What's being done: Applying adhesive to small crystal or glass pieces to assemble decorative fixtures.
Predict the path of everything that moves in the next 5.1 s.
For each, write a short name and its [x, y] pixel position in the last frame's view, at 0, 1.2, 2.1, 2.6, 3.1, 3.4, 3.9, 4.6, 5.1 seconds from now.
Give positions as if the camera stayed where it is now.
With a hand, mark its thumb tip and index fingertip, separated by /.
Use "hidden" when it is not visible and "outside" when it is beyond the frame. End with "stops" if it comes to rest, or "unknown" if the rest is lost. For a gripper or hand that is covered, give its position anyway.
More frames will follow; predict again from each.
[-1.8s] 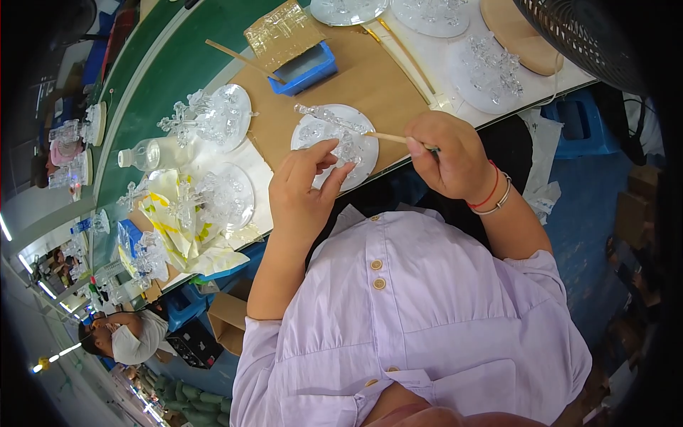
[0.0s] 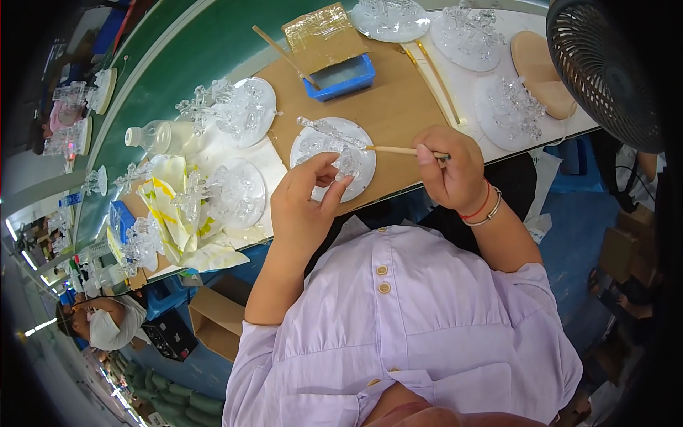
wooden-handled glue brush: [408, 152] [407, 150] [395, 132] [480, 95] [470, 54] [438, 38] [462, 58] [579, 260] [557, 275]
crystal cross ornament on round white base: [333, 153] [333, 153] [331, 154] [321, 163] [167, 30] [243, 8] outside stops
left hand: [348, 180]/[333, 156] [350, 178]/[335, 154] [350, 181]/[333, 156] [302, 157]/[300, 146] [120, 30]/[115, 32] outside [211, 91]/[216, 89] [302, 162]/[295, 150] [306, 191]/[300, 176]
right hand: [422, 146]/[425, 142] [421, 147]/[424, 145] [405, 125]/[410, 122] [524, 95]/[529, 93] [563, 129]/[547, 91] [526, 120]/[516, 84] [520, 150]/[517, 111] [578, 303]/[585, 281] [572, 315]/[574, 295]

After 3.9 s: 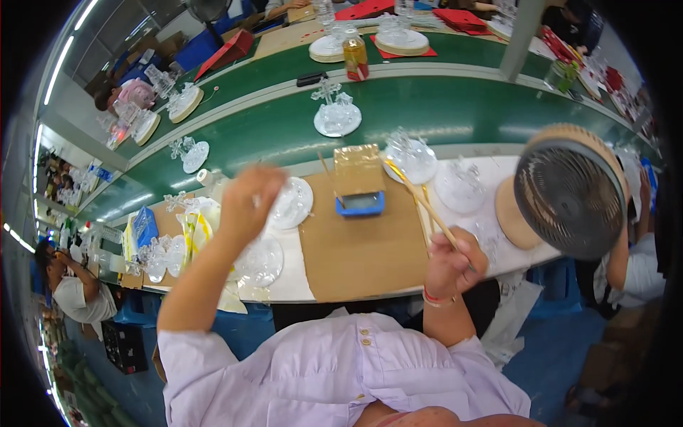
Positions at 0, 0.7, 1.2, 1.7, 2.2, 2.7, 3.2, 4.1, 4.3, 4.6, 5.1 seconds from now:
wooden-handled glue brush: [428, 208] [503, 342] [476, 347] [433, 260] [420, 206] [437, 218] [454, 284] [442, 261] [416, 226] [389, 198] [386, 191]
crystal cross ornament on round white base: [192, 155] [192, 155] [192, 155] [192, 155] [192, 155] [258, 119] [224, 154] [326, 256] [323, 253] [326, 252] [329, 251]
left hand: [279, 184]/[281, 183] [315, 254]/[313, 245] [310, 277]/[311, 264] [294, 298]/[297, 293] [215, 125]/[215, 117] [228, 100]/[230, 100] [145, 125]/[148, 118] [306, 239]/[315, 231] [304, 241]/[299, 221] [309, 245]/[305, 235] [313, 248]/[305, 238]
right hand: [454, 266]/[458, 242] [510, 380]/[514, 361] [497, 382]/[496, 365] [486, 345]/[484, 314] [463, 273]/[459, 246] [470, 279]/[467, 256] [479, 347]/[481, 322] [474, 292]/[477, 278] [438, 236]/[438, 227] [399, 193]/[405, 193] [391, 184]/[398, 183]

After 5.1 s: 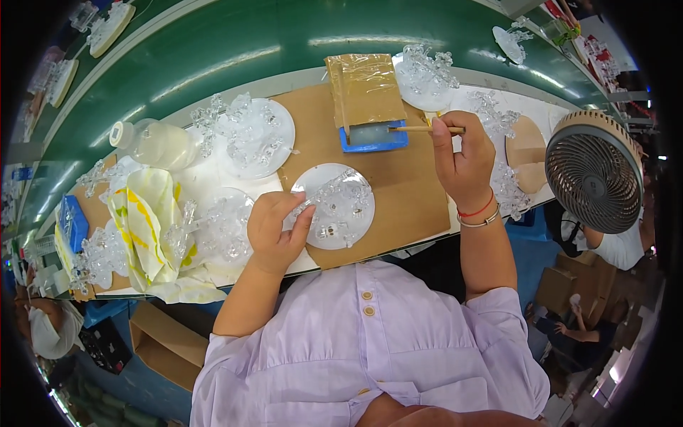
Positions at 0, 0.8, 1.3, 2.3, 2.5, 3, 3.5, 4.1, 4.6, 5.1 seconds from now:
wooden-handled glue brush: [425, 129] [422, 121] [421, 122] [448, 128] [461, 139] [429, 255] [387, 250] [377, 223] [380, 227] [391, 221]
crystal cross ornament on round white base: [332, 204] [336, 200] [337, 199] [340, 193] stops
left hand: [309, 202]/[300, 194] [316, 199]/[309, 188] [314, 198]/[308, 186] [311, 184]/[308, 174] [313, 181]/[309, 171] [314, 196]/[304, 175] [305, 195]/[300, 181] [312, 195]/[309, 184] [317, 193]/[314, 183] [322, 193]/[318, 184]
right hand: [434, 121]/[443, 121] [436, 110]/[443, 111] [424, 105]/[437, 112] [485, 115]/[480, 121] [512, 140]/[503, 144] [465, 274]/[468, 262] [399, 282]/[416, 275] [383, 247]/[400, 247] [386, 229]/[396, 229] [407, 232]/[419, 222]

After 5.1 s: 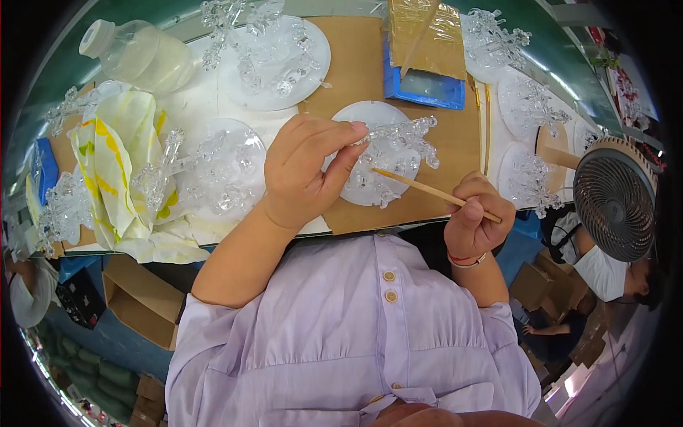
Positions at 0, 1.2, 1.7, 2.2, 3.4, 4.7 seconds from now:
wooden-handled glue brush: [438, 193] [385, 199] [389, 193] [418, 159] [456, 183] [482, 185]
left hand: [357, 142]/[362, 129] [365, 140]/[367, 129] [362, 139]/[366, 126] [358, 142]/[365, 128] [346, 141]/[350, 130] [337, 134]/[329, 121]
right hand: [460, 211]/[465, 200] [375, 240]/[410, 240] [380, 221]/[409, 220] [422, 165]/[432, 156] [462, 195]/[472, 190] [481, 194]/[490, 192]

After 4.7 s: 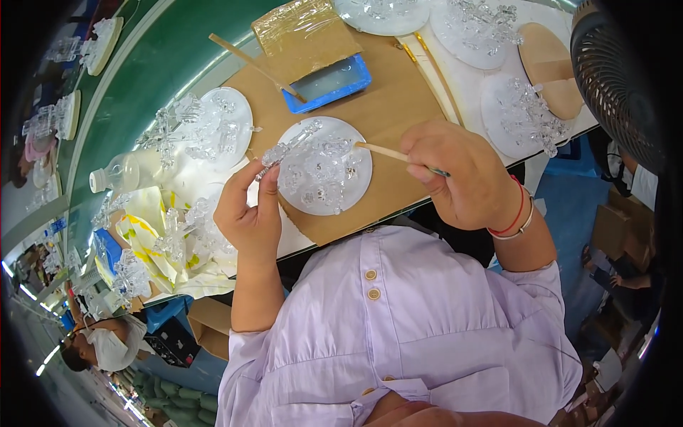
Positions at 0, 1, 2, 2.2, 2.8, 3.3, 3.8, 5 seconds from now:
wooden-handled glue brush: [401, 157] [449, 85] [417, 144] [398, 135] [381, 132] [387, 179] stops
crystal cross ornament on round white base: [318, 163] [296, 164] [298, 164] [298, 163] [300, 163] [299, 165] stops
left hand: [274, 168]/[261, 161] [251, 183]/[240, 182] [256, 187]/[243, 181] [256, 188]/[243, 181] [255, 187]/[242, 180] [256, 185]/[243, 179] [251, 180]/[222, 155] [245, 179]/[236, 154]
right hand: [411, 166]/[413, 160] [493, 84]/[493, 73] [454, 131]/[457, 126] [418, 123]/[423, 118] [397, 124]/[401, 119] [400, 170]/[405, 170] [402, 174]/[406, 172] [390, 172]/[403, 173]

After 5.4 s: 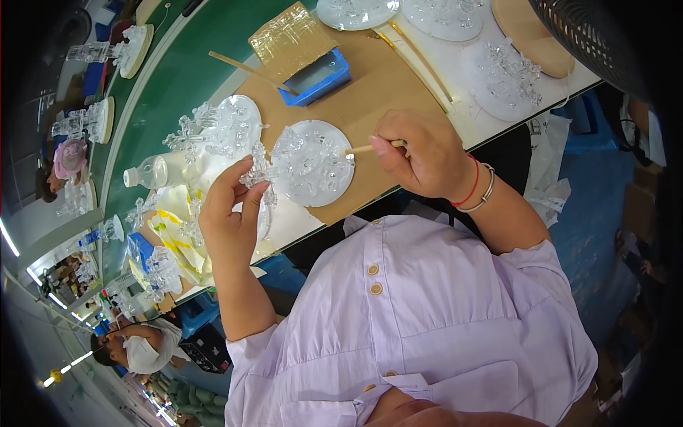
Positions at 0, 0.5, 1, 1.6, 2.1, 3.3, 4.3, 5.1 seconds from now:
wooden-handled glue brush: [374, 147] [379, 154] [384, 151] [381, 174] [388, 174] [393, 152] [386, 143] [392, 182]
crystal cross ornament on round white base: [303, 164] [304, 169] [307, 171] [309, 173] [309, 174] [316, 170] [315, 167] [322, 168]
left hand: [265, 185]/[248, 164] [269, 192]/[249, 173] [274, 195]/[252, 177] [278, 196]/[256, 178] [286, 199]/[259, 184] [299, 198]/[268, 186] [299, 194]/[265, 187] [314, 198]/[280, 194]
right hand: [375, 139]/[383, 135] [379, 145]/[386, 143] [391, 145]/[394, 143] [387, 164]/[393, 166] [391, 167]/[396, 167] [399, 145]/[404, 141] [397, 136]/[401, 133] [401, 179]/[405, 181]

